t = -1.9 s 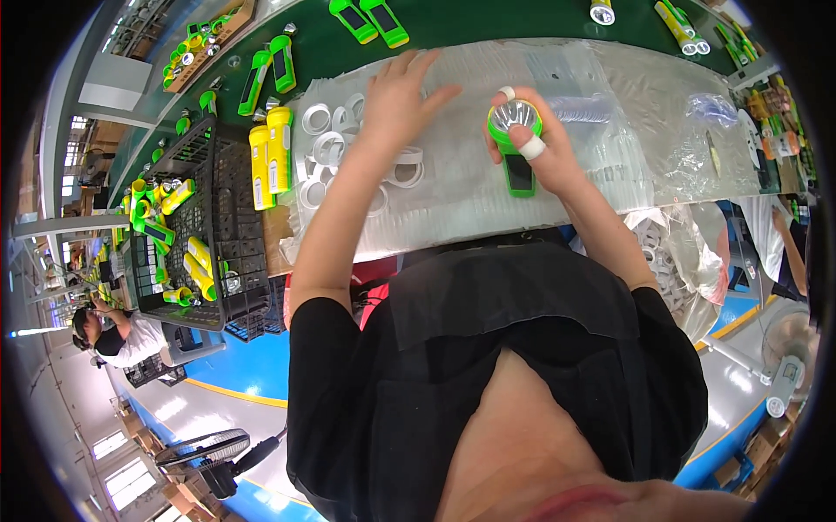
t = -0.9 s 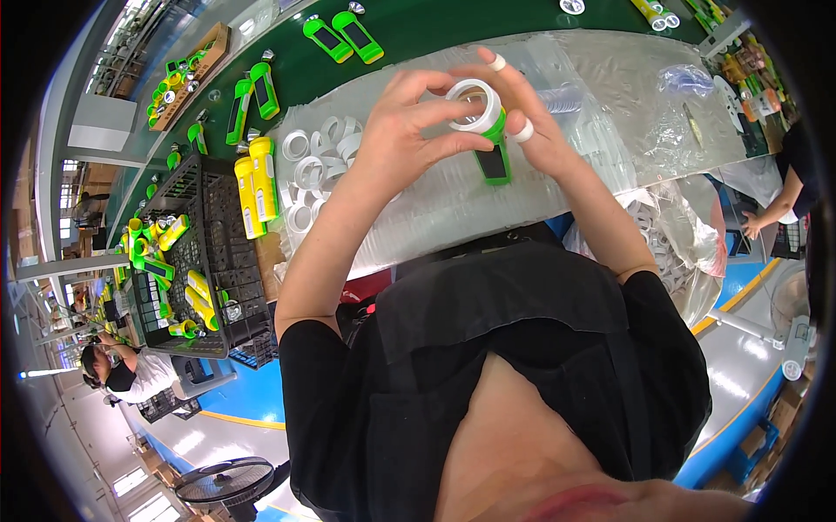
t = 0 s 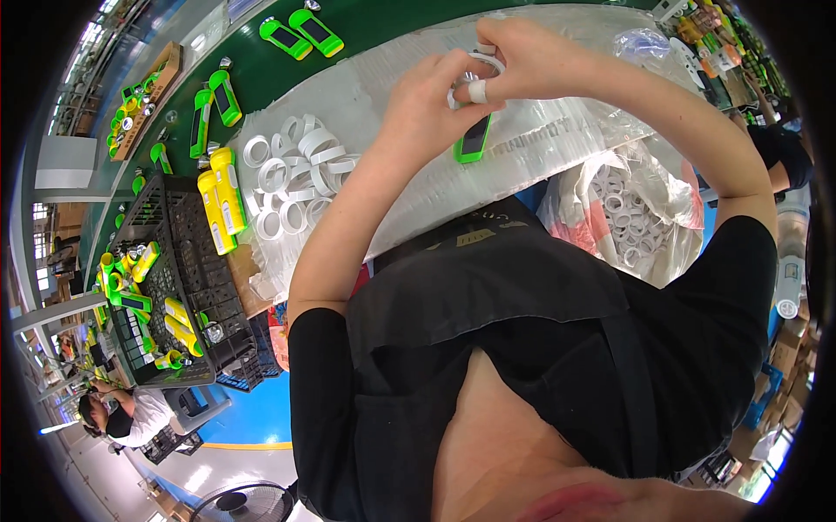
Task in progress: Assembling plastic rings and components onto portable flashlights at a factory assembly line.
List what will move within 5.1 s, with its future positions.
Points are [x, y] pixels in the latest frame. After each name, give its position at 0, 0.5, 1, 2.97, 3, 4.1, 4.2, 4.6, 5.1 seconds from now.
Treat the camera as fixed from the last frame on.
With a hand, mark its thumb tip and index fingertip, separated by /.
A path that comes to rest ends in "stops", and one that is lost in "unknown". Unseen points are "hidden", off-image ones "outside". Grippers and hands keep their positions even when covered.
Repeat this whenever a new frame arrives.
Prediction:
green and yellow flashlight: [316, 31] [316, 31] [316, 31] [475, 156] [480, 150] [444, 177] [437, 158] [447, 107] [453, 106]
white plastic ring: [477, 76] [479, 66] [525, 72] hidden hidden hidden hidden hidden hidden
white plastic ring: hidden hidden hidden hidden hidden hidden hidden [374, 135] [413, 59]
left hand: [495, 107]/[478, 75] [491, 105]/[476, 76] [490, 187]/[487, 102] [445, 111]/[445, 78] [442, 104]/[435, 72] [419, 144]/[430, 117] [404, 137]/[403, 109] [366, 146]/[363, 134] [417, 89]/[406, 72]
right hand: [483, 93]/[496, 52] [475, 87]/[476, 47] [516, 84]/[487, 39] [461, 110]/[444, 101] [474, 100]/[454, 93] [424, 138]/[404, 129] [424, 117]/[402, 106] [440, 68]/[418, 56] [434, 82]/[423, 61]

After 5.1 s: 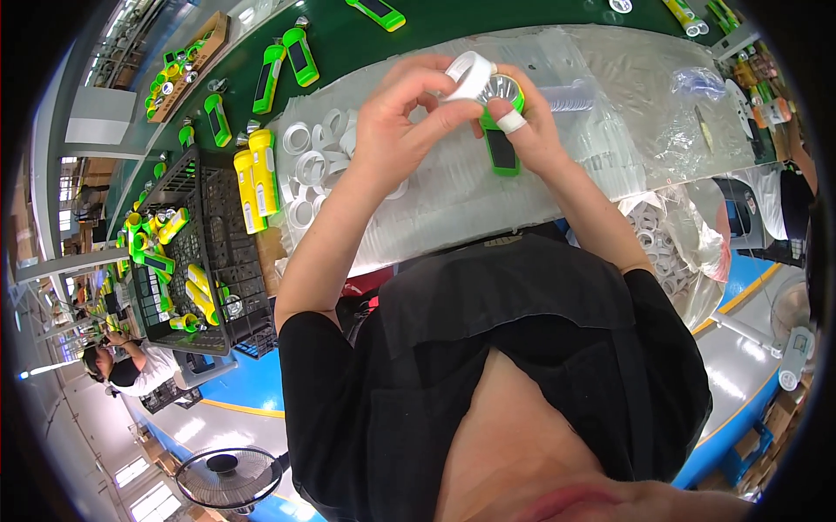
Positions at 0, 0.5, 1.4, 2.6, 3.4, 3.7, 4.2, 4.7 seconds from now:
green and yellow flashlight: [502, 130] [506, 136] [516, 141] [496, 32] outside hidden hidden hidden
green and yellow flashlight: [379, 12] [379, 12] [379, 12] [379, 12] [484, 41] [512, 144] [499, 211] [543, 183]
white plastic ring: [468, 77] [494, 91] [524, 80] [517, 14] outside hidden hidden hidden
left hand: [468, 106]/[458, 87] [495, 128]/[493, 91] [540, 120]/[521, 83] [493, 62]/[487, 25] [499, 104]/[504, 75] [489, 95]/[478, 61] [491, 191]/[502, 132] [497, 120]/[481, 85]
right hand: [486, 99]/[478, 74] [500, 105]/[491, 58] [524, 84]/[543, 54] [514, 9]/[507, 3] [478, 9]/[473, 25] [505, 106]/[487, 104] [468, 177]/[455, 159] [552, 120]/[525, 113]

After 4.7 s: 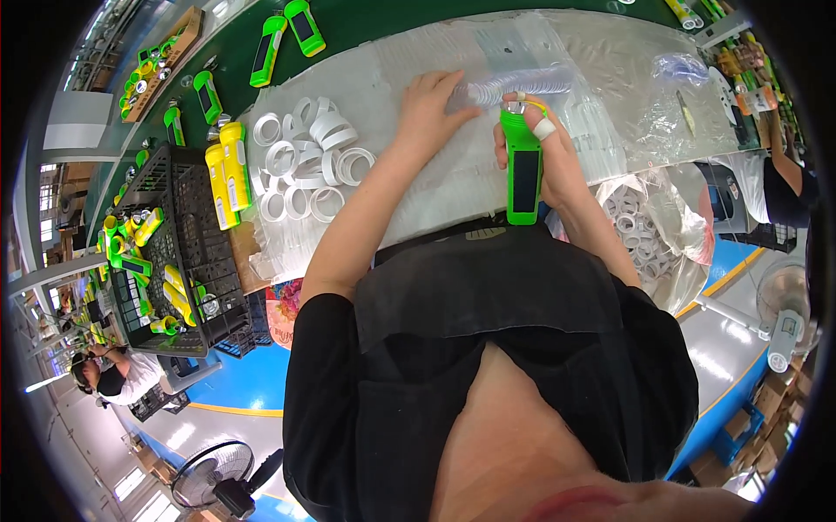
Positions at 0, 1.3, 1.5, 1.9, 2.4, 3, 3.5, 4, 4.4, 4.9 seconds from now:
green and yellow flashlight: [522, 166] [458, 129] [459, 125] [457, 132] [478, 136] [486, 140] [488, 147] [491, 137] [450, 20] outside
green and yellow flashlight: [304, 27] [304, 27] [304, 27] [304, 27] [304, 27] [304, 27] [304, 27] [304, 27] [304, 27] [343, 2]
white plastic ring: hidden [363, 163] [357, 102] [431, 86] [485, 86] [499, 75] [505, 84] [514, 87] [472, 5] outside
left hand: [474, 105]/[457, 70] [356, 173]/[385, 154] [365, 123]/[365, 99] [439, 123]/[435, 89] [492, 134]/[482, 89] [511, 113]/[501, 76] [514, 119]/[505, 84] [515, 130]/[491, 55] [447, 55]/[441, 9] [380, 20]/[365, 6]
right hand: [531, 103]/[503, 96] [442, 95]/[425, 76] [440, 94]/[426, 73] [438, 100]/[420, 71] [501, 106]/[480, 59] [493, 95]/[541, 67] [495, 97]/[532, 66] [513, 99]/[507, 51] [457, 1]/outside outside

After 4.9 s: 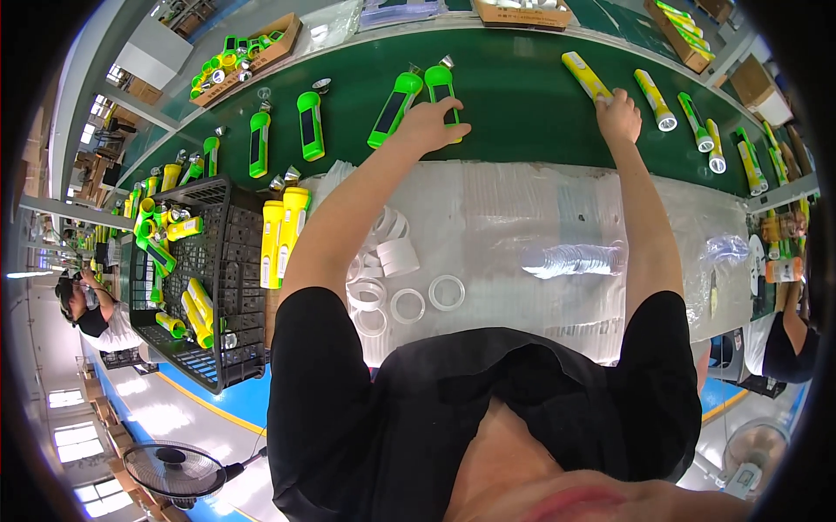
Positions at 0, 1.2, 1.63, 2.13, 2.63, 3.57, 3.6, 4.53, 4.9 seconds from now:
green and yellow flashlight: [588, 80] hidden hidden hidden hidden hidden hidden hidden [626, 94]
green and yellow flashlight: [443, 99] [506, 422] [552, 423] [515, 417] [486, 448] [521, 425] [520, 427] [512, 464] outside
white plastic ring: hidden hidden hidden hidden hidden [541, 266] [542, 267] [564, 281] [585, 308]
left hand: [470, 129]/[459, 103] [520, 359]/[553, 310] [530, 257]/[533, 216] [505, 318]/[531, 285] [468, 279]/[466, 230] [523, 296]/[533, 267] [528, 297]/[538, 269] [559, 288]/[562, 264] [538, 349]/[567, 245]
right hand: [594, 88]/[613, 85] [506, 322]/[487, 300] [582, 294]/[559, 273] [520, 311]/[506, 287] [544, 283]/[527, 238] [541, 283]/[549, 241] [552, 286]/[556, 246] [547, 305]/[592, 257] [574, 330]/[587, 278]

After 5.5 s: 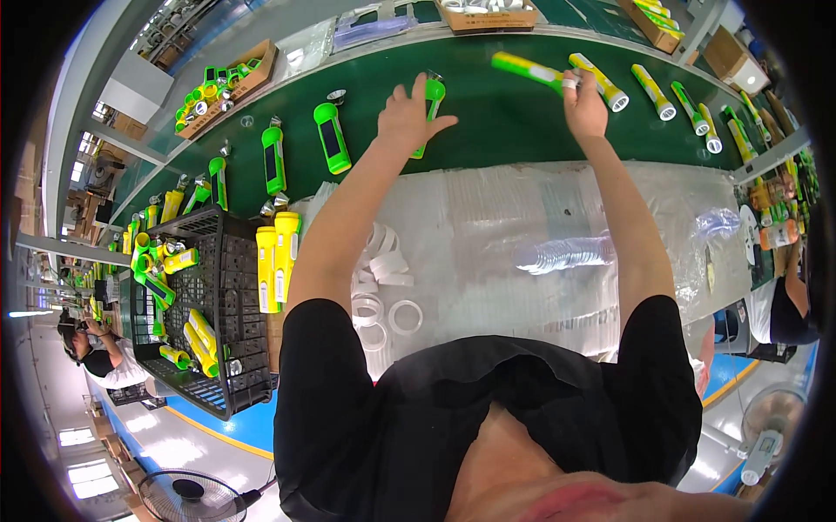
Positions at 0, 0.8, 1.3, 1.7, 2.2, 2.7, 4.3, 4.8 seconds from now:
green and yellow flashlight: [427, 112] [517, 339] [516, 359] [556, 341] [531, 356] [489, 358] [496, 309] [504, 303]
white plastic ring: hidden hidden hidden hidden hidden hidden [503, 221] [480, 231]
left hand: [456, 119]/[430, 76] [521, 240]/[537, 232] [524, 336]/[536, 302] [533, 266]/[530, 220] [515, 316]/[532, 283] [468, 315]/[496, 283] [513, 253]/[495, 223] [490, 271]/[481, 253]
right hand: [564, 76]/[575, 74] [518, 323]/[494, 279] [515, 323]/[497, 289] [577, 289]/[555, 265] [524, 316]/[512, 286] [480, 315]/[464, 288] [476, 308]/[473, 266] [486, 287]/[486, 255]

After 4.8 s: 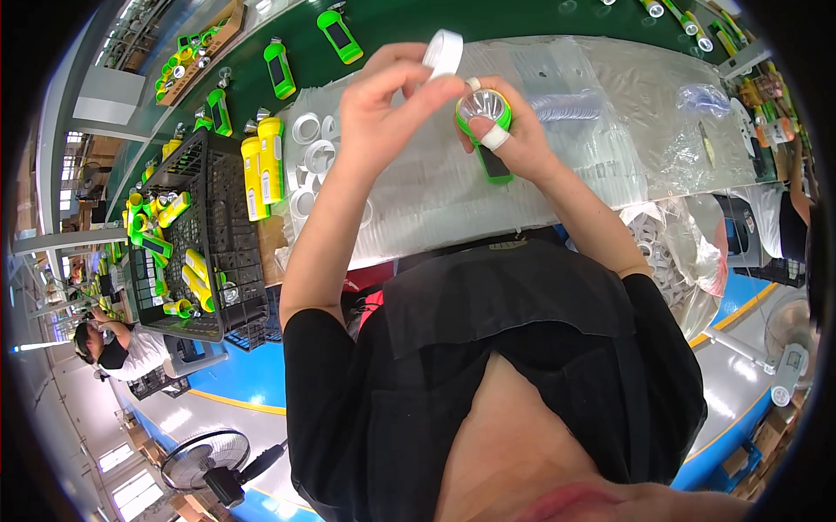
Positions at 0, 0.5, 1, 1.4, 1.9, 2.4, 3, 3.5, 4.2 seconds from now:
green and yellow flashlight: [489, 141] [492, 147] [510, 149] [515, 147] [515, 151] [514, 154] [513, 100] outside hidden
green and yellow flashlight: [340, 37] [340, 37] [340, 37] [340, 37] [340, 37] [340, 37] [340, 37] [371, 25] [498, 183]
white plastic ring: [443, 56] [472, 100] [523, 102] [527, 94] [528, 95] [533, 98] [553, 79] outside hidden
left hand: [460, 92]/[449, 79] [480, 139]/[475, 102] [534, 136]/[520, 100] [534, 128]/[520, 93] [540, 128]/[525, 96] [538, 133]/[530, 100] [509, 133]/[520, 81] [402, 33]/[388, 24] [480, 90]/[501, 89]
right hand: [464, 122]/[460, 95] [487, 116]/[481, 71] [542, 116]/[525, 87] [533, 113]/[543, 85] [522, 112]/[551, 75] [531, 104]/[554, 83] [541, 65]/[519, 36] outside [486, 163]/[468, 156]

